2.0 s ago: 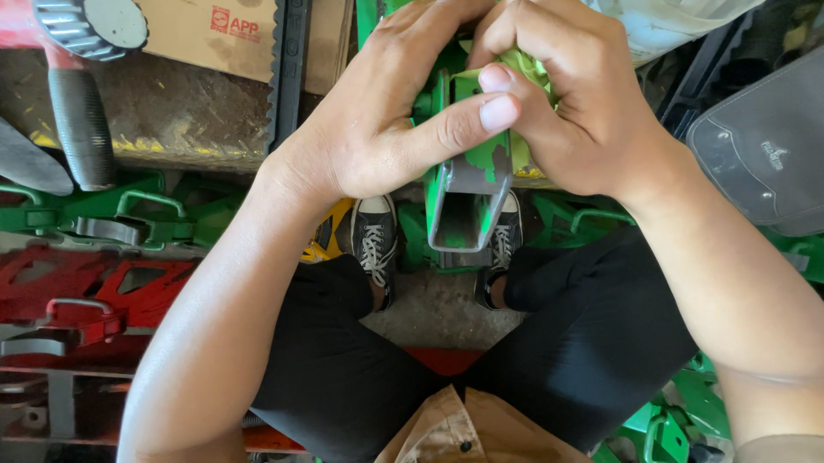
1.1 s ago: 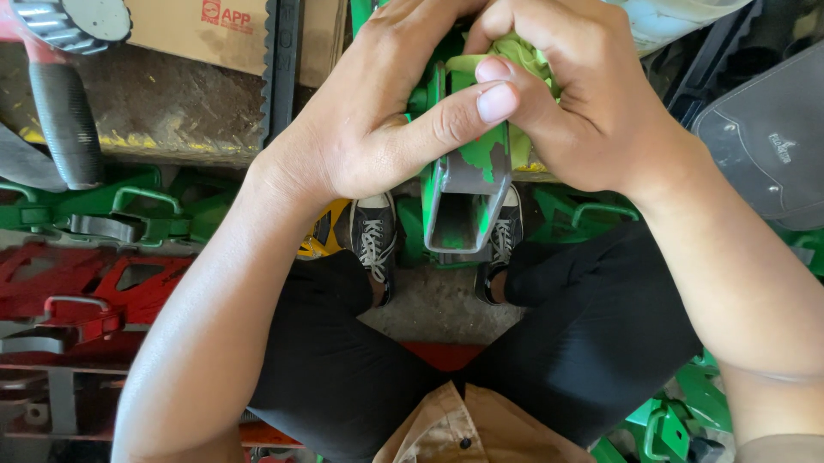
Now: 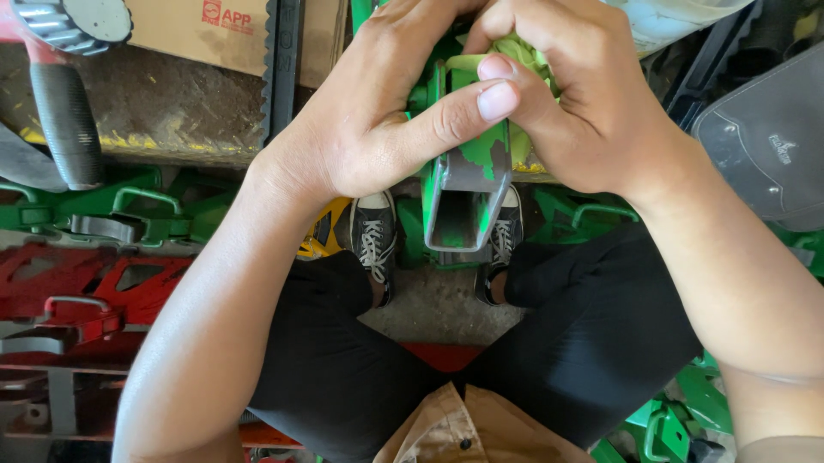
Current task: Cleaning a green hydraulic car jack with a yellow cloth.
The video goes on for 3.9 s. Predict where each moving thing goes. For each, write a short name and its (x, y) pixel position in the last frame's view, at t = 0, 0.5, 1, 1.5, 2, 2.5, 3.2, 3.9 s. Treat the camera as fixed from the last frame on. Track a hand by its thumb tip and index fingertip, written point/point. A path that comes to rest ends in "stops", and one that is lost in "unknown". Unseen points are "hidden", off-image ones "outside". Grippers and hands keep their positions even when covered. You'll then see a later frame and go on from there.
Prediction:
yellow cloth: (521, 62) (521, 61) (522, 60) (521, 60) (522, 60) (521, 62) (523, 63) (537, 55)
left hand: (472, 115)/(486, 19) (486, 113)/(487, 28) (471, 116)/(490, 19) (472, 115)/(485, 27) (473, 117)/(486, 33) (479, 114)/(471, 54) (471, 117)/(469, 58) (473, 126)/(470, 41)
right hand: (504, 71)/(497, 67) (508, 71)/(495, 65) (506, 71)/(498, 65) (507, 72)/(495, 66) (508, 71)/(499, 65) (507, 74)/(503, 73) (507, 75)/(498, 72) (526, 43)/(492, 58)

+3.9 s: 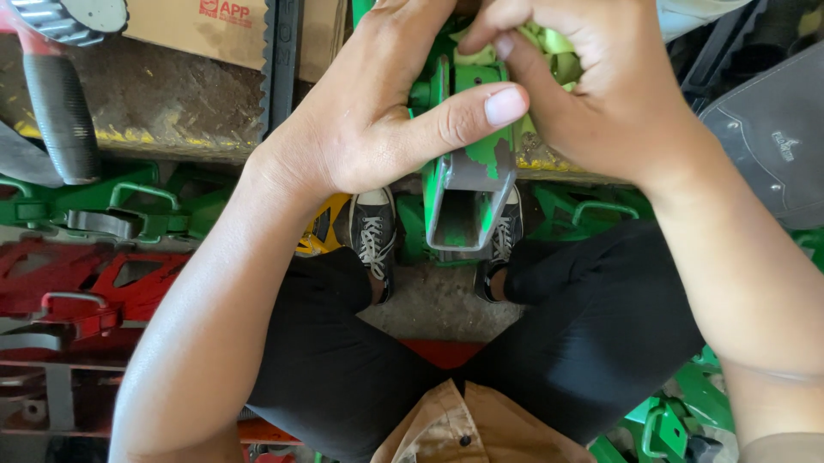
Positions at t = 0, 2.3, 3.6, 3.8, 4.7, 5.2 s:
yellow cloth: (541, 49) (529, 62) (500, 43) (500, 32) (506, 29) (507, 40)
left hand: (476, 121)/(473, 35) (504, 144)/outside (500, 133)/(476, 0) (494, 134)/outside (491, 135)/outside (489, 121)/(481, 22)
right hand: (529, 37)/(495, 52) (544, 21)/outside (522, 73)/(491, 20) (517, 61)/(501, 10) (507, 57)/(517, 7) (510, 60)/(516, 27)

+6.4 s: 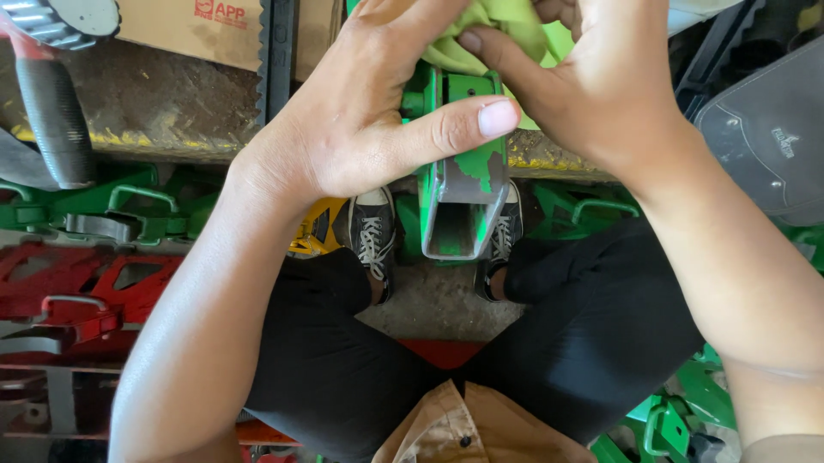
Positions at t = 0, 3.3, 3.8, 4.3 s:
yellow cloth: (496, 26) hidden (431, 21) (413, 7)
right hand: (488, 51)/(500, 4) (444, 201)/(470, 101) (445, 200)/(468, 106) (446, 206)/(470, 115)

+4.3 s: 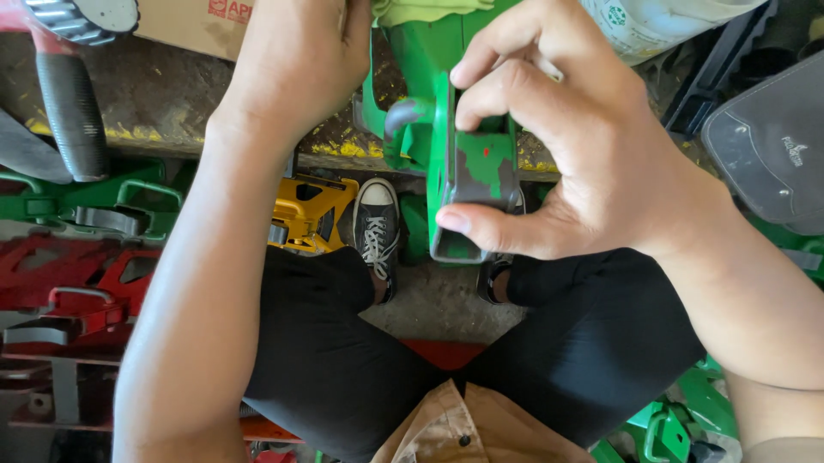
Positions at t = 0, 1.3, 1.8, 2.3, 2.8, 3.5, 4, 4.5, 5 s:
green hydraulic car jack: (453, 118) (453, 110) (455, 101) (454, 101) (457, 97) (456, 91) (456, 90) (455, 97) (455, 102)
yellow cloth: (418, 9) (431, 30) (441, 19) (452, 33) (448, 24) (438, 21) (429, 20) (483, 45) (436, 21)
left hand: (361, 5)/(354, 8) (387, 19)/(412, 13) (403, 44)/(419, 31) (453, 65)/(470, 39) (449, 57)/(460, 38) (433, 54)/(457, 31) (424, 50)/(457, 22) (445, 25)/(461, 14) (435, 62)/(456, 10)
right hand: (446, 207)/(472, 117) (446, 201)/(471, 104) (457, 171)/(485, 93) (452, 168)/(487, 82) (466, 169)/(494, 82) (463, 162)/(491, 79) (470, 152)/(483, 76) (459, 157)/(486, 80) (456, 162)/(485, 84)

